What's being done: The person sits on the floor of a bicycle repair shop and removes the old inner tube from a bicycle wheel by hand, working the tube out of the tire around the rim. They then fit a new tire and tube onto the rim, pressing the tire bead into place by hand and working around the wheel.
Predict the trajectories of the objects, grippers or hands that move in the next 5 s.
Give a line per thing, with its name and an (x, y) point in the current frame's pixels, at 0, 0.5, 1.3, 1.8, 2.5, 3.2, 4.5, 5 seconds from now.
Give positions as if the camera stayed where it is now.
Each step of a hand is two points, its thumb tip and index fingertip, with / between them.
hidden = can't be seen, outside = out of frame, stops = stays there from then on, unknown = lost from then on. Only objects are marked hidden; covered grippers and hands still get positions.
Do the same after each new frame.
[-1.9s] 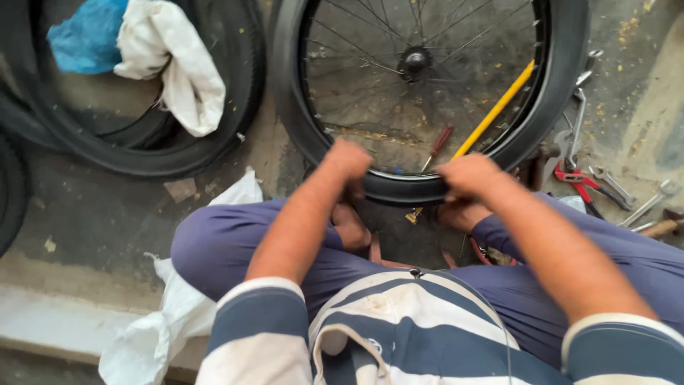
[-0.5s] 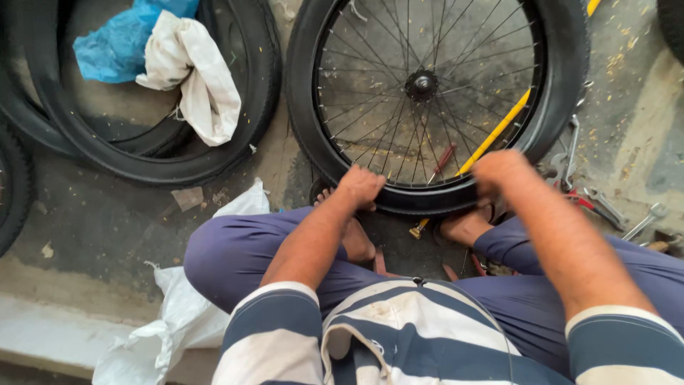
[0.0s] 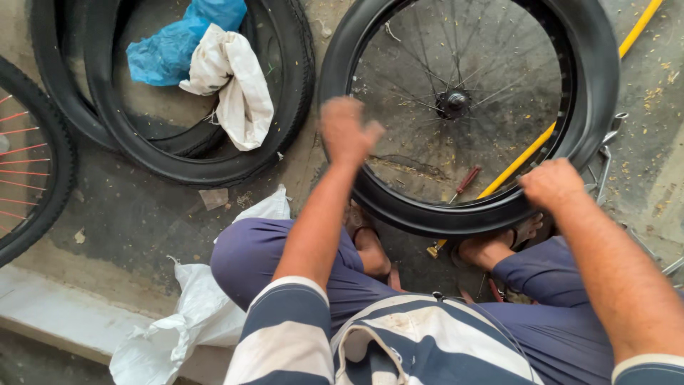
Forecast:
spoked bicycle wheel with black tire: (465, 102) (464, 98) (525, 87) (640, 106) (611, 111) (627, 114) (564, 76) (561, 91)
left hand: (378, 129)/(356, 108) (354, 131)/(346, 128) (404, 110)/(371, 43) (605, 150)/outside (658, 100)/outside outside outside unknown
right hand: (534, 191)/(533, 189) (567, 147)/(585, 127) (577, 68)/(579, 15) outside outside outside (410, 157)/(404, 112) (423, 175)/(443, 160)

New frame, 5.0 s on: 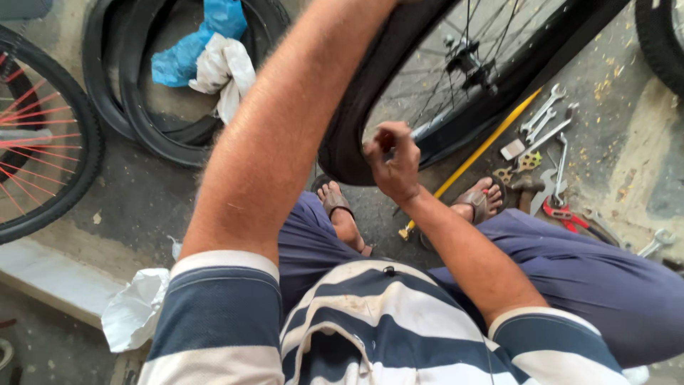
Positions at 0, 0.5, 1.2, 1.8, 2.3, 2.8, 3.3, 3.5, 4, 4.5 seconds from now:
spoked bicycle wheel with black tire: (465, 59) (472, 67) (497, 36) (475, 49) (513, 35) (488, 29) (505, 21) (508, 16) (533, 26) (521, 27)
right hand: (365, 138)/(380, 123) (325, 174)/(348, 135) (383, 93)/(366, 77) (384, 119)/(388, 104) (419, 73)/(414, 72) (367, 107)/(367, 84) (363, 105)/(361, 83) (380, 101)/(388, 85) (424, 63)/(423, 41) (380, 109)/(382, 88)

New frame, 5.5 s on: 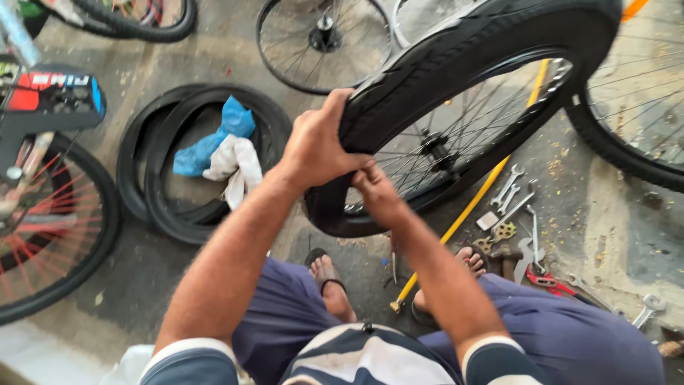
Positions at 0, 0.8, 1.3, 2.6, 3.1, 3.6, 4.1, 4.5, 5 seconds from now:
spoked bicycle wheel with black tire: (454, 120) (443, 123) (459, 123) (421, 141) (426, 135) (433, 130) (445, 127) (439, 132) (439, 147)
left hand: (369, 159)/(353, 94) (378, 154)/(339, 88) (376, 156)/(347, 105) (346, 181)/(312, 108) (344, 167)/(314, 96) (354, 171)/(346, 98) (368, 151)/(379, 86) (380, 133)/(366, 73) (373, 161)/(347, 100)
right hand: (355, 171)/(345, 160) (438, 116)/(435, 110) (433, 100)/(425, 103) (323, 244)/(314, 207) (345, 196)/(339, 184) (348, 198)/(333, 191) (341, 170)/(338, 168) (340, 203)/(354, 187) (319, 219)/(336, 188)

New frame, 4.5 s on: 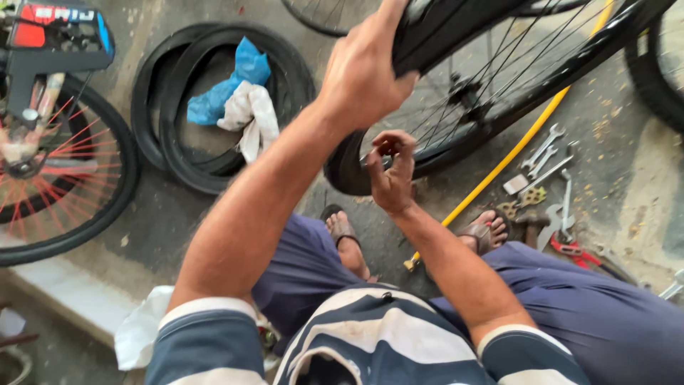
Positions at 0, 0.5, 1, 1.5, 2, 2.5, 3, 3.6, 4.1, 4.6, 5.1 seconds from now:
spoked bicycle wheel with black tire: (486, 73) (483, 91) (496, 70) (488, 75) (445, 111) (435, 82) (447, 95) (449, 90) (448, 92) (462, 76) (448, 81)
red-handled screwdriver: (418, 211) (418, 211) (418, 211) (418, 211) (414, 207) (393, 219) (379, 154) (356, 165) (371, 151) (352, 146) (359, 146)
left hand: (415, 74)/outside (405, 106)/(381, 29) (394, 94)/(382, 34) (404, 78)/(387, 32) (383, 101)/(369, 97) (389, 107)/(371, 44) (346, 148)/(324, 110) (352, 136)/(332, 99) (349, 137)/(330, 101) (352, 124)/(333, 89) (348, 125)/(329, 89)
right hand: (362, 156)/(377, 138) (339, 171)/(359, 138) (378, 125)/(360, 118) (372, 110)/(367, 98) (401, 219)/(403, 217) (403, 222)/(401, 219) (393, 163)/(394, 156) (351, 173)/(352, 178) (379, 161)/(379, 154) (354, 147)/(347, 160) (363, 148)/(370, 161)

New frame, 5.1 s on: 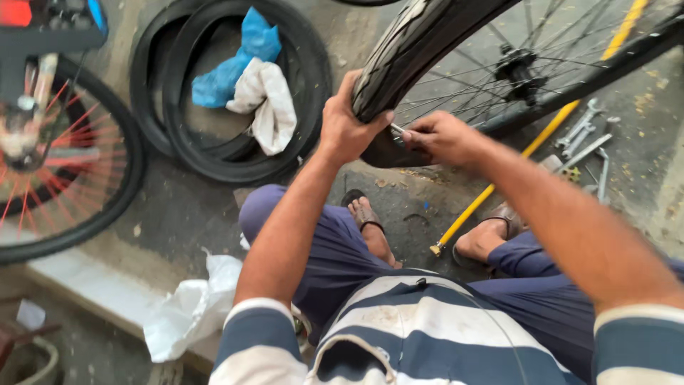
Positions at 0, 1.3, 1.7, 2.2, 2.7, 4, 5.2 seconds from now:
spoked bicycle wheel with black tire: (511, 59) (505, 82) (506, 71) (506, 90) (519, 85) (525, 87) (523, 96)
red-handled screwdriver: (404, 133) (401, 129) (374, 139) (354, 153) (416, 162) (422, 164) (363, 168)
left hand: (391, 110)/(370, 70) (380, 98)/(358, 52) (379, 88)/(363, 46) (398, 92)/(386, 44) (400, 125)/(373, 75) (422, 113)/(402, 75) (431, 104)/(411, 62)
right hand: (400, 132)/(406, 146) (406, 140)/(406, 139) (371, 144)/(369, 160) (334, 155)/(329, 162) (410, 170)/(407, 164) (420, 174)/(416, 174) (360, 163)/(344, 176)

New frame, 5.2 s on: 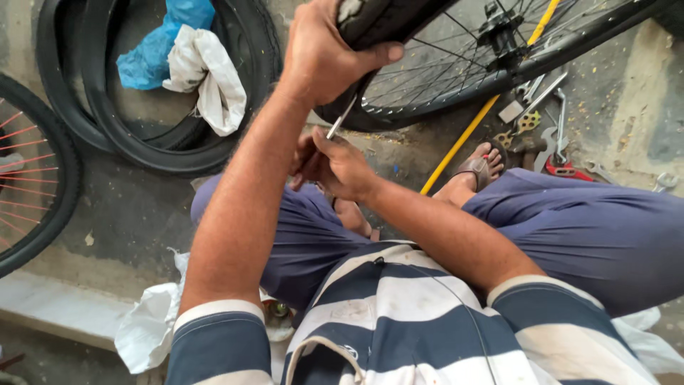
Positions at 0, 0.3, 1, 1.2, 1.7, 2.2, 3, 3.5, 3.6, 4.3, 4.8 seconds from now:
spoked bicycle wheel with black tire: (492, 34) (499, 23) (466, 32) (469, 30) (486, 29) (483, 27) (478, 33) (471, 43) (464, 41) (470, 2) outside
red-handled screwdriver: (327, 137) (318, 144) (394, 120) (389, 118) (354, 151) (401, 111) (347, 154) (375, 172) (386, 174) (381, 171) (381, 171)
left hand: (393, 54)/(366, 5) (393, 49)/outside (366, 82)/(342, 39) (372, 89)/(346, 42) (399, 51)/(368, 18) (400, 63)/(370, 36) (404, 67)/(376, 22) (404, 63)/(364, 20) (397, 66)/(370, 16) (380, 50)/outside (383, 33)/outside
right hand: (322, 132)/(307, 148) (314, 135)/(301, 149) (398, 130)/(405, 127) (399, 125)/(406, 121) (349, 155)/(355, 158) (403, 118)/(410, 115) (344, 147)/(339, 158) (381, 177)/(380, 173) (384, 182)/(384, 178) (369, 91)/(346, 77) (364, 85)/(348, 71)

